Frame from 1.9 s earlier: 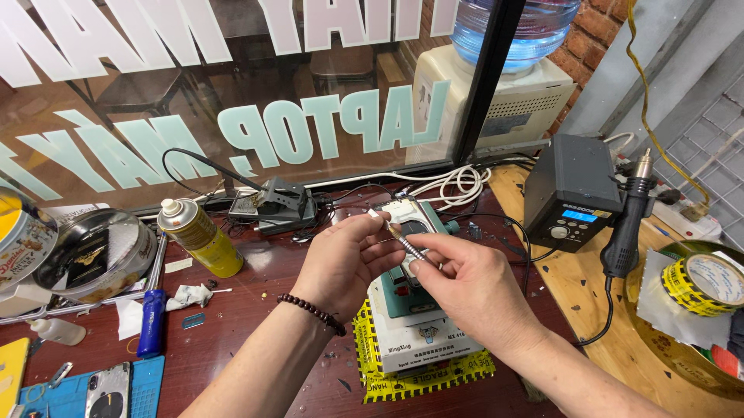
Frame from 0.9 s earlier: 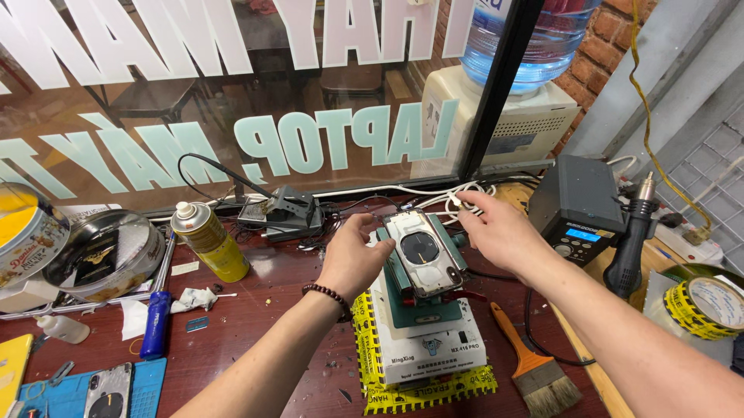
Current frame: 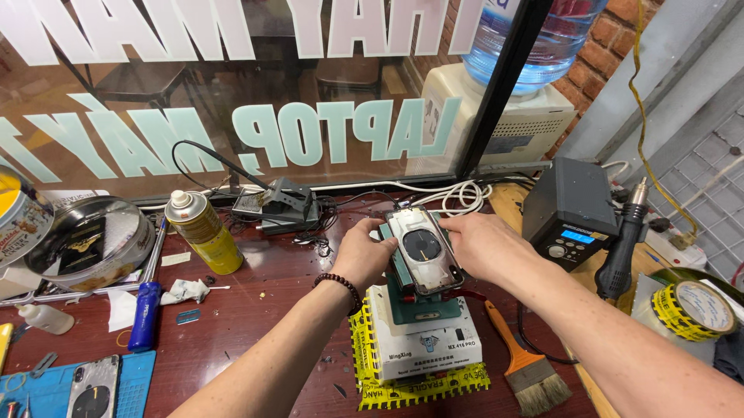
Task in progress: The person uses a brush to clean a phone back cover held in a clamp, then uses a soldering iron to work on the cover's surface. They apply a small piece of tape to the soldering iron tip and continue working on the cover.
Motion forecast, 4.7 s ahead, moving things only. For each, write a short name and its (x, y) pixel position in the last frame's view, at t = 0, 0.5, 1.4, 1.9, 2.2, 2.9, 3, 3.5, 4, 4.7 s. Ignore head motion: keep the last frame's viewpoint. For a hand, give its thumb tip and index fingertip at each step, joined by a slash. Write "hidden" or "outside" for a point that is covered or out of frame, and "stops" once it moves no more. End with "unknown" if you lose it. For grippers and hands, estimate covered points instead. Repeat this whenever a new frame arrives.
metal-handled craft knife: hidden hidden (421, 243) (398, 272) (398, 287) (417, 298) (420, 295) (429, 299) (430, 301) (439, 282)
left hand: (397, 241)/(385, 223) (396, 241)/(385, 224) (408, 224)/(407, 233) (345, 211)/(351, 225) (383, 272)/(378, 282) (385, 293)/(385, 305) (386, 291)/(384, 305) (386, 291)/(384, 311) (387, 290)/(388, 309) (369, 227)/(365, 225)
right hand: (455, 232)/(439, 224) (445, 220)/(432, 212) (429, 251)/(418, 243) (404, 276)/(389, 275) (403, 290)/(388, 287) (429, 296)/(407, 298) (434, 295)/(410, 294) (450, 298)/(425, 302) (451, 300)/(426, 302) (437, 292)/(426, 274)

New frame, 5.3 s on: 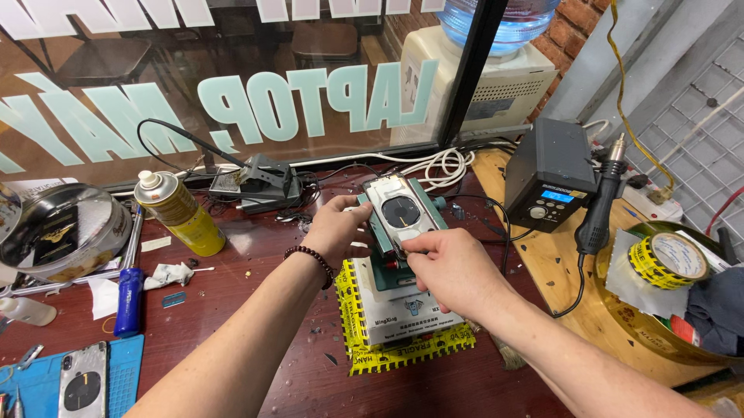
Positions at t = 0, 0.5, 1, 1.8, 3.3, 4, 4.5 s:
metal-handled craft knife: (442, 267) (458, 282) (447, 289) (440, 285) (446, 287) (439, 290) (435, 278)
right hand: (411, 259)/(401, 247) (416, 250)/(410, 234) (415, 257)/(402, 246) (408, 252)/(395, 242) (412, 256)/(400, 250) (407, 257)/(392, 248) (404, 247)/(392, 239)

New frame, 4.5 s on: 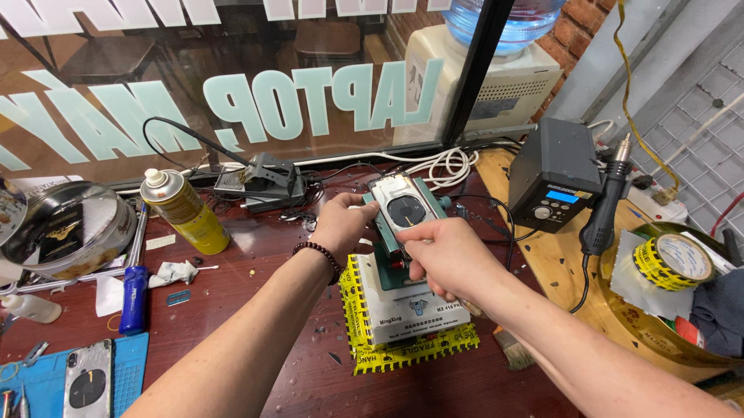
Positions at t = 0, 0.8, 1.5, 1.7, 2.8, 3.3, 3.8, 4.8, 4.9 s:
metal-handled craft knife: (439, 278) (433, 269) (438, 267) (436, 261) (431, 248) (437, 252) (469, 250) (454, 287) (452, 288)
left hand: (377, 206)/(370, 202) (378, 208)/(370, 205) (378, 206)/(370, 203) (379, 205)/(370, 202) (379, 207)/(370, 205) (381, 208)/(376, 206) (368, 164)/(380, 185) (379, 216)/(376, 210) (379, 214)/(372, 205)
right hand: (409, 247)/(396, 239) (406, 241)/(395, 233) (406, 237)/(393, 230) (401, 230)/(390, 226) (403, 226)/(392, 220) (408, 225)/(394, 217) (441, 217)/(427, 202) (414, 255)/(399, 245) (415, 255)/(398, 244)

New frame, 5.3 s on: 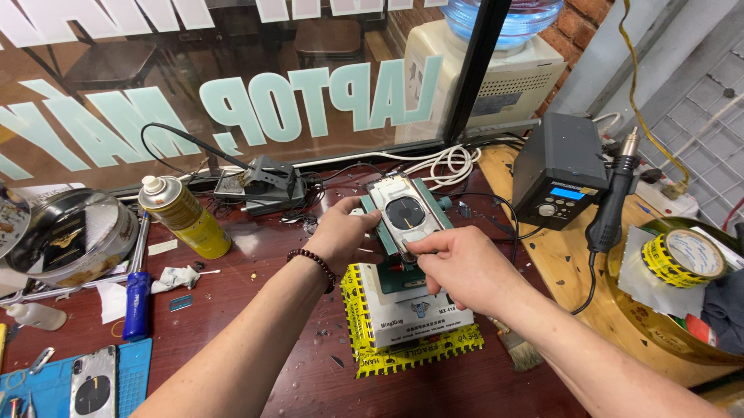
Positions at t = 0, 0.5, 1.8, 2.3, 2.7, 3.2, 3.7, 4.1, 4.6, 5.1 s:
metal-handled craft knife: (458, 293) (454, 292) (453, 275) (452, 283) (448, 285) (440, 268) (435, 260) (430, 248) stops
right hand: (421, 262)/(406, 250) (419, 260)/(402, 248) (416, 251)/(401, 241) (420, 258)/(403, 249) (413, 256)/(399, 246) (410, 244)/(395, 235) (403, 232)/(394, 229) (402, 223)/(391, 218) stops

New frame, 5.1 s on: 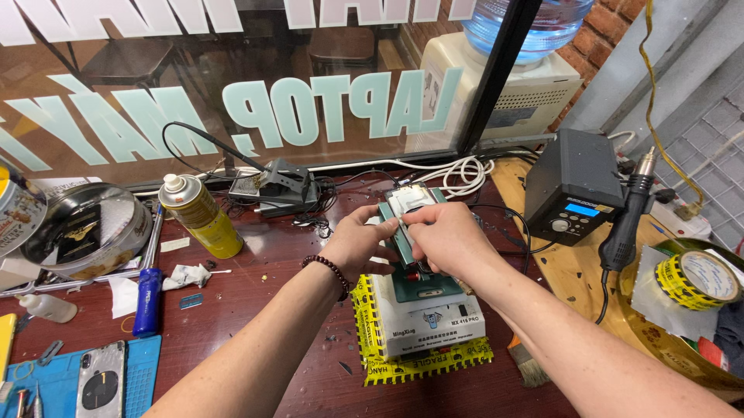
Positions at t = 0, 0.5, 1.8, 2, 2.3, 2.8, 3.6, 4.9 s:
metal-handled craft knife: (438, 259) (441, 258) (475, 282) (463, 288) (449, 277) (442, 267) (439, 255) (436, 244)
left hand: (396, 220)/(385, 209) (396, 222)/(383, 210) (358, 208)/(364, 223) (387, 233)/(370, 218) (396, 238)/(379, 202) (398, 241)/(381, 203) (402, 240)/(384, 204) (402, 237)/(388, 204)
right hand: (414, 232)/(402, 224) (414, 228)/(403, 221) (445, 246)/(438, 232) (432, 252)/(421, 235) (417, 243)/(407, 232) (410, 234)/(401, 229) (410, 226)/(401, 224) (409, 218)/(398, 217)

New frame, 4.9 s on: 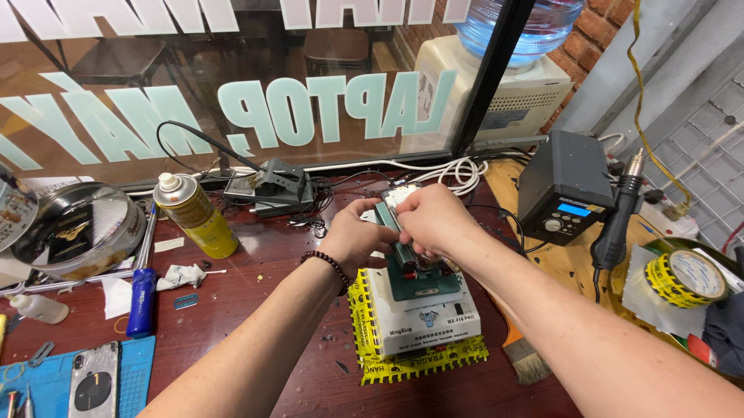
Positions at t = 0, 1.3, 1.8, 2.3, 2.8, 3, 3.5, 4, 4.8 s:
metal-handled craft knife: (430, 244) (495, 267) (479, 284) (485, 290) (487, 295) (478, 290) (484, 289) (467, 292) (453, 298)
left hand: (397, 236)/(383, 204) (382, 204)/(380, 203) (310, 235)/(305, 237) (415, 268)/(391, 214) (371, 245)/(338, 213) (341, 225)/(331, 221) (360, 209)/(346, 203) (408, 249)/(361, 190) (386, 228)/(378, 203)
right hand: (404, 217)/(392, 217) (460, 231)/(449, 218) (450, 249)/(437, 235) (451, 251)/(438, 238) (456, 257)/(441, 243) (442, 252)/(432, 239) (454, 246)/(444, 230) (435, 263)/(423, 253) (420, 262)/(412, 254)

